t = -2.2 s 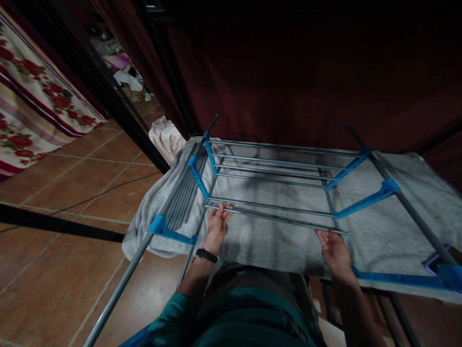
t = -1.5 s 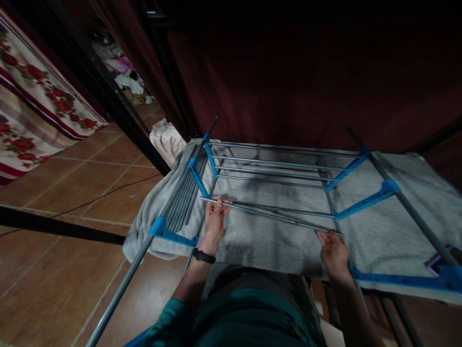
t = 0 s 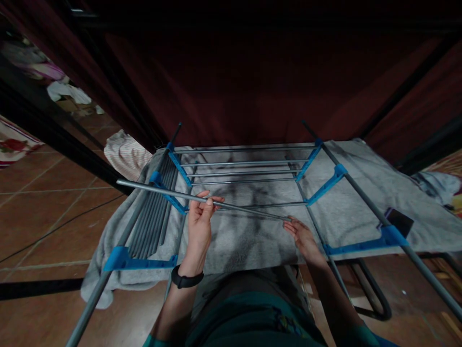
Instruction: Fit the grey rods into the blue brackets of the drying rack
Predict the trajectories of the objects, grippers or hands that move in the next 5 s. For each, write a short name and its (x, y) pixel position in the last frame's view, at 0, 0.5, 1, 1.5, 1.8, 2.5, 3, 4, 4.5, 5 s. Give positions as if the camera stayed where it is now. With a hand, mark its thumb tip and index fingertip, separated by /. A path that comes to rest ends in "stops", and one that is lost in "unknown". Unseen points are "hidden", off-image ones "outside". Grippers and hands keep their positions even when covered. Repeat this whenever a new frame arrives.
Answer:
grey metal rod: (227, 205) (222, 205) (217, 205) (210, 205) (211, 203) (200, 197) (197, 193) (197, 178) (205, 165) (216, 156)
left hand: (212, 200)/(208, 194) (218, 202)/(214, 197) (212, 202)/(211, 197) (204, 201)/(208, 196) (210, 202)/(211, 196) (219, 205)/(218, 198) (224, 208)/(223, 201) (239, 218)/(237, 209) (247, 224)/(245, 216) (248, 227)/(247, 221)
right hand: (291, 222)/(291, 219) (283, 226)/(286, 219) (279, 227)/(284, 225) (275, 231)/(275, 229) (276, 233)/(274, 230) (267, 237)/(264, 233) (263, 237)/(260, 234) (254, 240)/(251, 240) (250, 241)/(248, 240) (246, 241)/(245, 239)

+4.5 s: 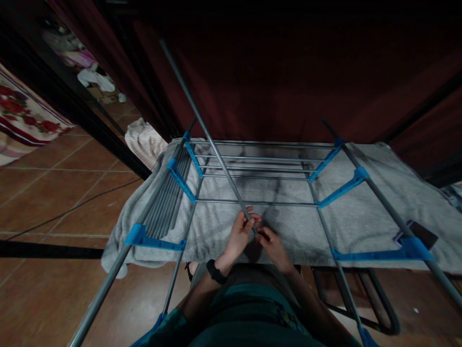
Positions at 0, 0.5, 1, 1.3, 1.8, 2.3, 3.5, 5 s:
grey metal rod: (219, 157) (230, 149) (259, 146) (256, 162) (268, 194) (272, 205) (272, 212) (267, 213)
left hand: (255, 219)/(254, 211) (256, 222)/(255, 216) (238, 217)/(239, 215) (229, 210)/(225, 217) (217, 216)/(215, 217) (217, 219)/(214, 219) (217, 217)/(215, 216) (208, 215)/(206, 213)
right hand: (256, 235)/(254, 234) (253, 235)/(252, 233) (270, 222)/(268, 222) (278, 216)/(276, 216) (286, 213)/(284, 212) (298, 211)/(297, 209) (325, 209)/(324, 216) (326, 212)/(327, 216)

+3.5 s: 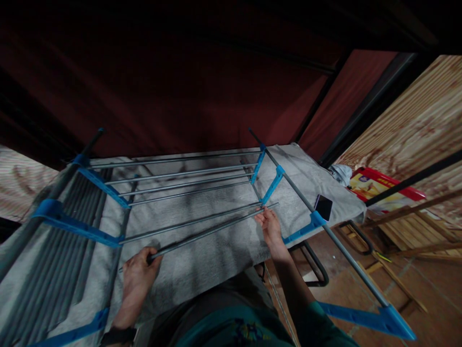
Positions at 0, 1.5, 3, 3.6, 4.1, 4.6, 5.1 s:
grey metal rod: (222, 226) (217, 228) (230, 226) stops
left hand: (159, 255)/(157, 254) (144, 257)/(141, 255) (154, 258)/(156, 249) (157, 258)/(161, 249) (161, 259)/(165, 249) (164, 257)/(170, 247) (164, 257)/(171, 246)
right hand: (264, 208)/(266, 213) (267, 209)/(268, 212) (264, 215)/(265, 213) (259, 219)/(260, 217) (258, 219)/(258, 218) (252, 224)/(255, 223) (251, 226)/(254, 224)

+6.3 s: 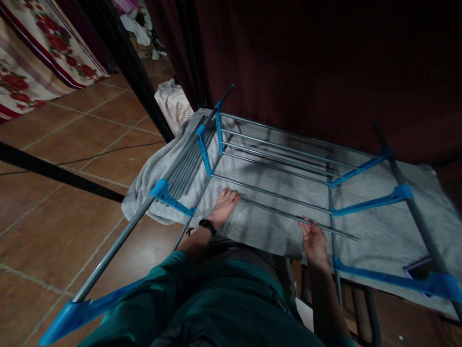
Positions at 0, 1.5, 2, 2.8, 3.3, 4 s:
grey metal rod: (290, 216) (279, 208) (277, 207) (284, 198) (291, 193) (315, 193)
left hand: (235, 201)/(242, 198) (225, 194)/(228, 189) (224, 193)/(227, 190) (221, 192)/(223, 189) (223, 192)/(223, 189) (245, 203)/(247, 201)
right hand: (312, 224)/(313, 223) (322, 222)/(318, 224) (324, 222)/(320, 223) (336, 205)/(333, 205) (353, 192)/(347, 193) (342, 191)/(336, 187)

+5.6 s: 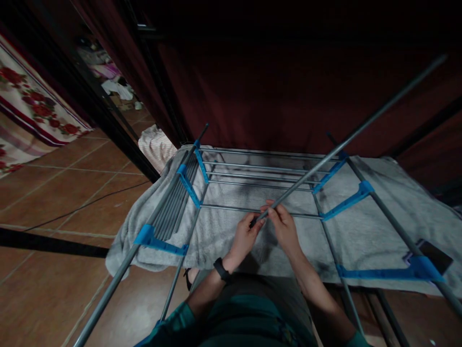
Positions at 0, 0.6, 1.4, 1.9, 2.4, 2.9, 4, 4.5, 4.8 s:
grey metal rod: (323, 161) (240, 166) (260, 214) (258, 218) (248, 215) (249, 215) (260, 213) stops
left hand: (264, 220)/(265, 216) (255, 210)/(255, 204) (261, 210)/(259, 213) (246, 210)/(245, 219) (240, 208)/(237, 217) (238, 210)/(236, 217) (236, 216)/(239, 215) (223, 217)/(226, 215) (222, 217)/(225, 216)
right hand: (271, 207)/(267, 203) (278, 215)/(271, 206) (297, 230)/(296, 223) (307, 233)/(304, 229) (315, 228)/(324, 221) (318, 221)/(320, 222) (324, 203)/(323, 209) (325, 203)/(324, 210) (324, 202)/(323, 205)

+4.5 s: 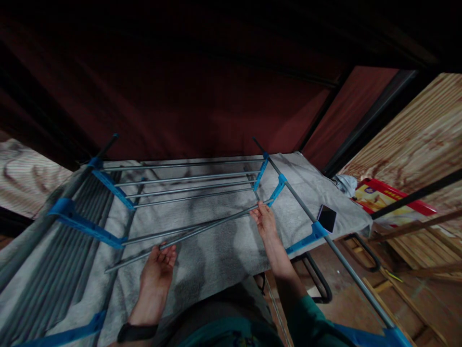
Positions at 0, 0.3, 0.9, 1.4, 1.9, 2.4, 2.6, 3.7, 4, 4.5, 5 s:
grey metal rod: (205, 228) (205, 228) (199, 234) (207, 237) (209, 237) (208, 239) (208, 239) (207, 241) (209, 241) (205, 242) (201, 237)
left hand: (160, 250)/(163, 247) (158, 251)/(162, 248) (158, 253)/(162, 250) (155, 249)/(154, 254) (148, 246)/(151, 251) (138, 247)/(132, 253) (135, 249)/(127, 255) (121, 260)/(106, 266) (119, 262)/(105, 265) (105, 255)/(104, 257) (91, 242)/(87, 238)
right hand: (260, 201)/(261, 207) (259, 200)/(259, 203) (254, 211)/(255, 211) (257, 221)/(260, 222) (259, 227)/(259, 225) (258, 228)/(260, 226) (258, 228)/(260, 225) (263, 226)/(266, 223) (269, 227)/(271, 220) unknown

